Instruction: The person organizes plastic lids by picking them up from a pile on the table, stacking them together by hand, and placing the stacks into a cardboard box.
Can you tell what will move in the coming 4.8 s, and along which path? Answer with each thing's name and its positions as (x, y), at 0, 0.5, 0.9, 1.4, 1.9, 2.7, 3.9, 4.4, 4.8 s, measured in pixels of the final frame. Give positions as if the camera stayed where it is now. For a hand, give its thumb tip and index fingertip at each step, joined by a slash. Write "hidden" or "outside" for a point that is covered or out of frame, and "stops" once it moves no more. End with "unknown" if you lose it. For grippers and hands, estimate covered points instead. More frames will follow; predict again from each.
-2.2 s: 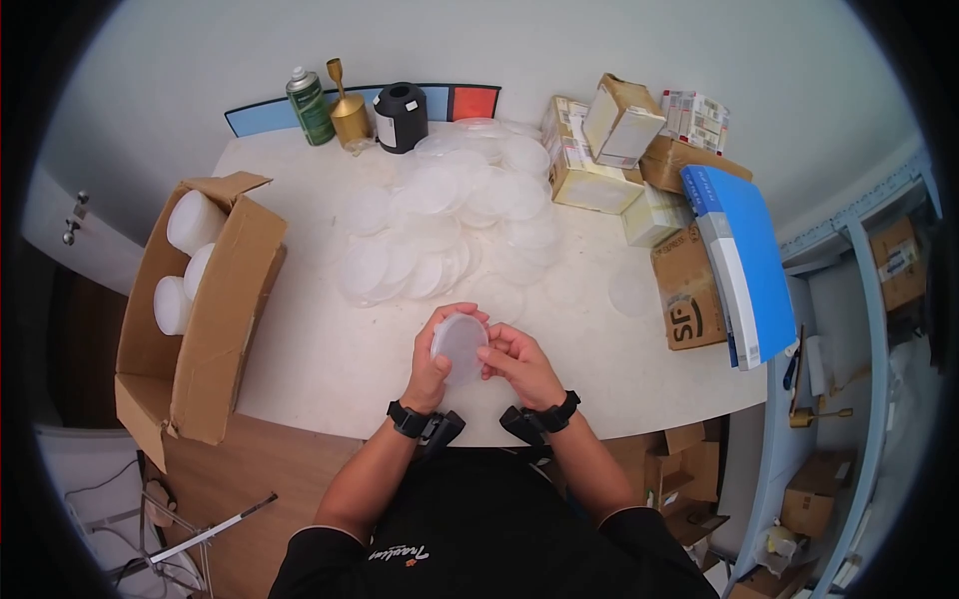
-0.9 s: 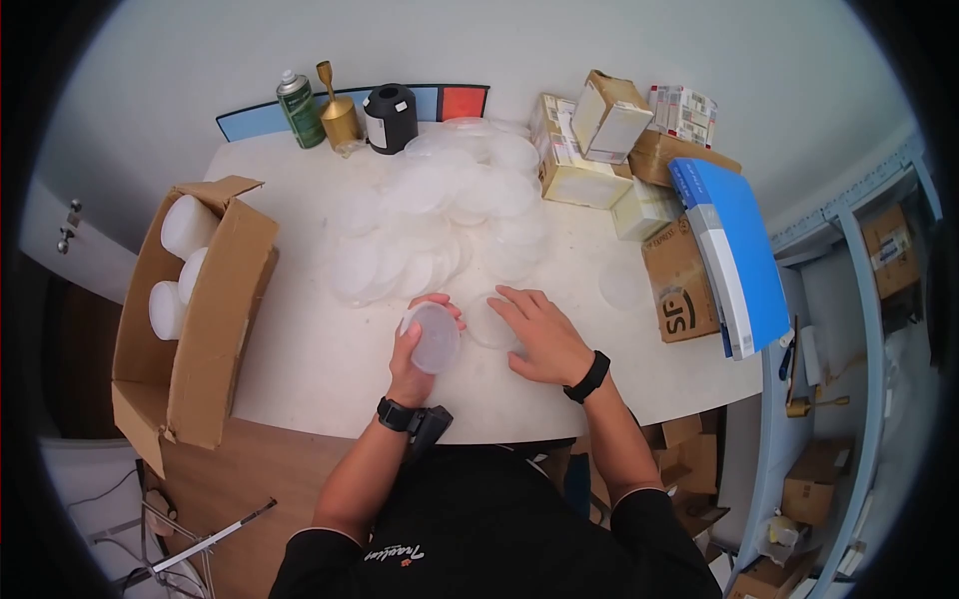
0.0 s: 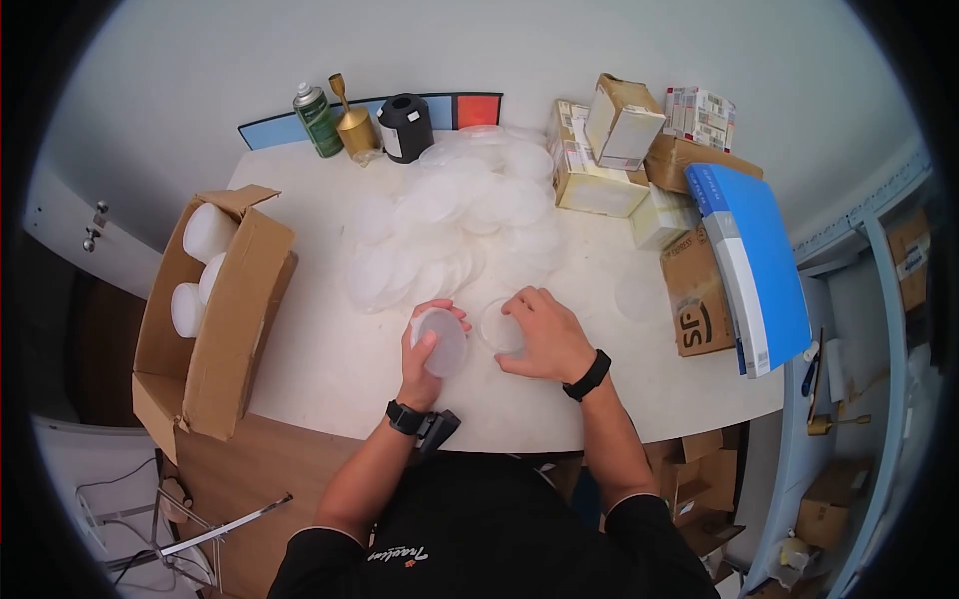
stack of translucent plastic lids: (437, 341) (442, 342) (439, 340) (435, 339) (432, 336) (442, 335) (466, 324) (467, 324) (508, 303)
clear round plastic lid: (505, 325) (478, 316) (478, 316) (478, 316) (478, 316) (518, 302) hidden hidden hidden
left hand: (431, 333)/(448, 303) (435, 331)/(456, 303) (430, 329)/(455, 303) (421, 326)/(449, 301) (406, 317)/(446, 299) (441, 330)/(446, 292) (428, 312)/(468, 284) (441, 309)/(474, 278) (453, 312)/(484, 281)
right hand: (506, 355)/(510, 311) (509, 341)/(510, 295) (559, 259)/(544, 260) (499, 284)/(497, 277) (482, 310)/(488, 282) (499, 326)/(510, 277) (476, 360)/(477, 306) (473, 361)/(477, 304) (508, 335)/(529, 281)

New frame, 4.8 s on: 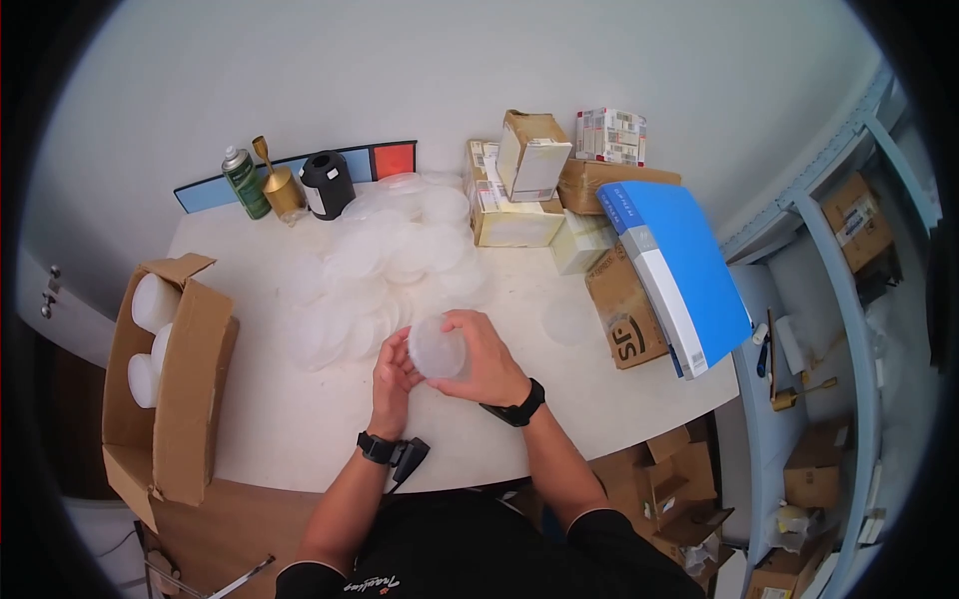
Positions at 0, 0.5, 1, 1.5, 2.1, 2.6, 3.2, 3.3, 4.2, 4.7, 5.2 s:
stack of translucent plastic lids: (437, 347) (576, 316) (574, 315) stops
stack of translucent plastic lids: hidden hidden hidden hidden hidden hidden hidden hidden (416, 374) (451, 343) (458, 343)
few translucent plastic lids: hidden hidden hidden hidden hidden hidden hidden hidden (350, 360) (356, 350) (388, 343)
left hand: (383, 364)/(411, 329) (390, 358)/(416, 333) (392, 352)/(418, 334) (394, 354)/(420, 339) (389, 369)/(398, 339) (308, 294)/(282, 277) (364, 343)/(326, 313) (370, 353)/(328, 318) (434, 402)/(397, 339) (386, 368)/(345, 319) (413, 359)/(368, 308)
right hand: (440, 378)/(451, 325) (562, 337)/(588, 305) (562, 338)/(586, 304) (557, 343)/(581, 308) (473, 324)/(474, 308) (481, 316)/(480, 310) (476, 319)/(476, 315) (476, 319)/(476, 315) (442, 371)/(444, 360) (456, 345)/(456, 343) (458, 351)/(451, 342)

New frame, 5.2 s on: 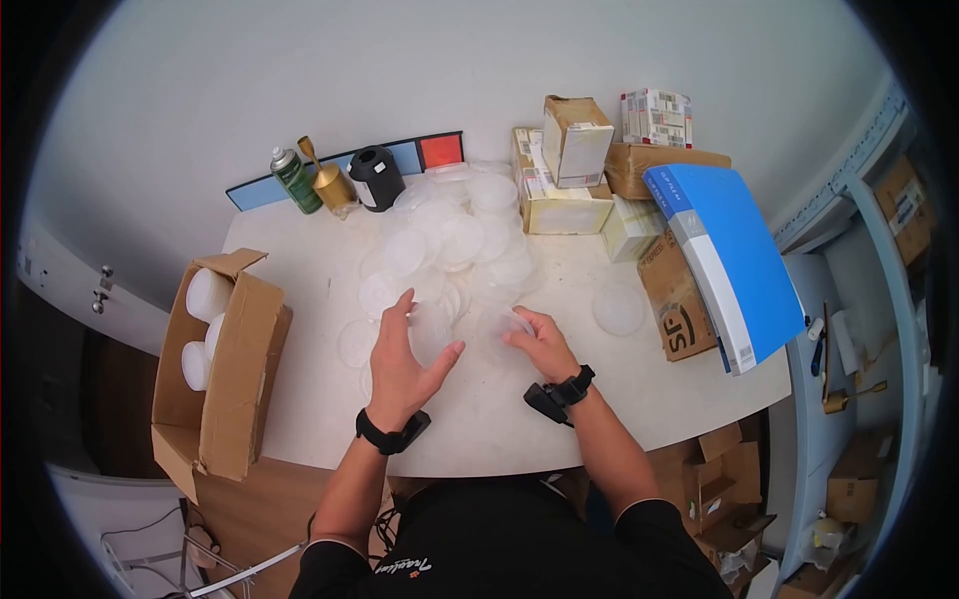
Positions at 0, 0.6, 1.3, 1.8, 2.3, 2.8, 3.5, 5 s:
stack of translucent plastic lids: (503, 331) (517, 322) (498, 343) (492, 352) (512, 332) (546, 307) (535, 313) (497, 360)
few translucent plastic lids: (429, 329) (483, 329) hidden hidden hidden hidden hidden hidden
left hand: (455, 346)/(412, 295) (449, 298)/(487, 321) (468, 310)/(520, 331) (462, 315)/(514, 331) (467, 320)/(515, 343) (391, 356)/(364, 326) (412, 365)/(377, 321) (464, 329)/(506, 344)
right hand: (503, 338)/(496, 329) (514, 329)/(526, 326) (505, 370)/(518, 353) (492, 390)/(505, 357) (513, 360)/(512, 329) (575, 294)/(538, 279) (541, 315)/(524, 288) (490, 378)/(485, 306)

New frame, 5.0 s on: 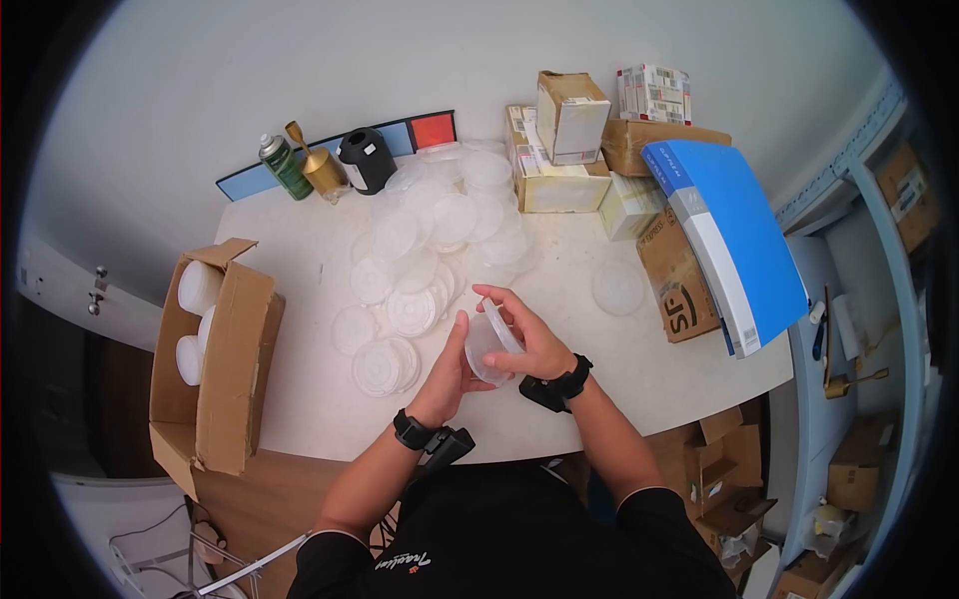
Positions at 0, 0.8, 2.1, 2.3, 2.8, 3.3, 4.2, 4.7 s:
stack of translucent plastic lids: (493, 343) (504, 324) (500, 325) (506, 326) stops
left hand: (458, 311)/(502, 326) (511, 359)/(485, 292) (519, 349)/(472, 279) (527, 358)/(487, 281) (529, 356)/(489, 288) (524, 359)/(492, 291) stops
right hand: (486, 362)/(480, 287) (504, 329)/(482, 295) (512, 322)/(475, 299) (519, 312)/(477, 297) (536, 311)/(484, 293) (527, 321)/(479, 298) (523, 308)/(489, 292) (536, 303)/(495, 290)

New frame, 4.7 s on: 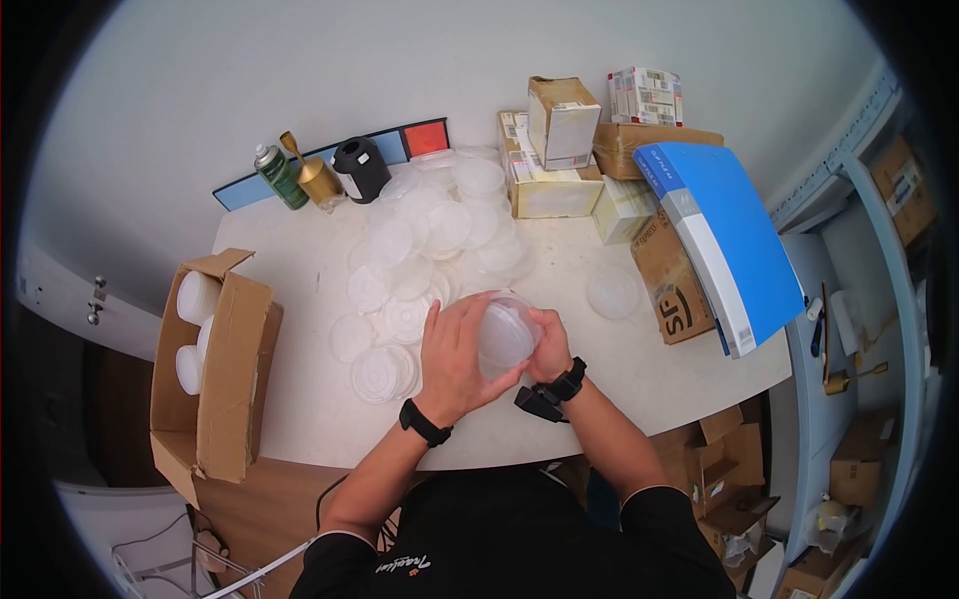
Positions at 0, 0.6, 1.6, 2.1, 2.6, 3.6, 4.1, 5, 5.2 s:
stack of translucent plastic lids: (506, 332) (504, 330) (481, 325) (481, 328) (480, 327) (565, 305) (622, 286) (614, 289) (614, 289)
left hand: (516, 362)/(487, 297) (518, 362)/(485, 296) (502, 345)/(461, 292) (496, 343)/(460, 290) (460, 325)/(452, 307) (445, 354)/(434, 328) (334, 383)/(326, 369) (392, 395)/(354, 351) (397, 397)/(358, 352)
right hand: (530, 308)/(489, 296) (521, 314)/(483, 296) (503, 311)/(478, 293) (486, 333)/(471, 308) (488, 327)/(488, 295) (548, 337)/(578, 279) (608, 312)/(634, 264) (575, 318)/(601, 265) (536, 330)/(556, 273)

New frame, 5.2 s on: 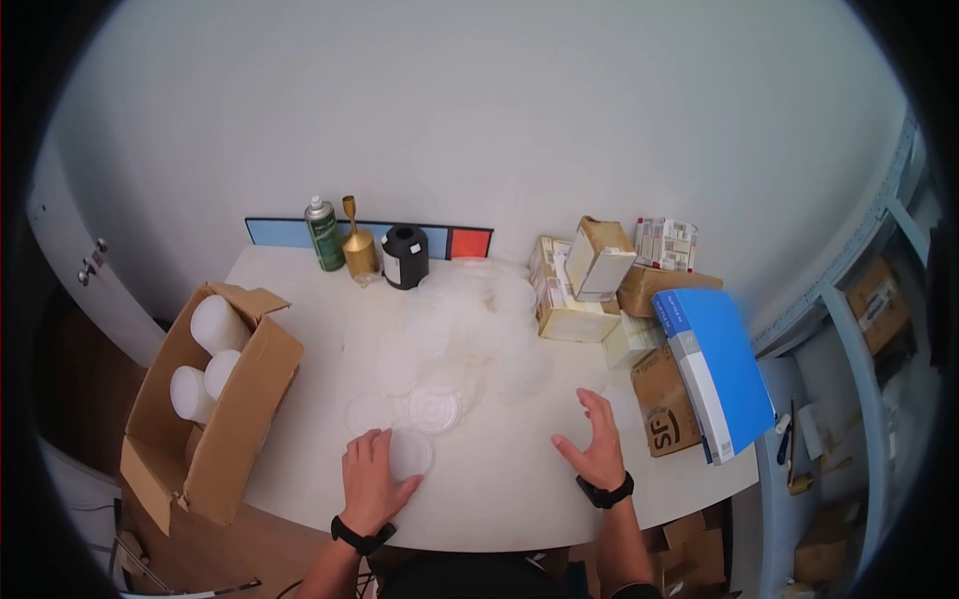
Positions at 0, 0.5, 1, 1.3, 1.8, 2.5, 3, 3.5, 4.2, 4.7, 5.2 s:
small stack of translucent plastic lids: (402, 454) hidden hidden hidden (477, 438) (501, 421) (504, 422) (505, 417) (505, 414) (488, 438) (467, 441)
few translucent plastic lids: hidden hidden hidden hidden hidden (412, 454) (410, 457) (406, 456) (423, 456) (477, 463) hidden
right hand: (559, 437)/(584, 392) (500, 439)/(509, 400) unknown

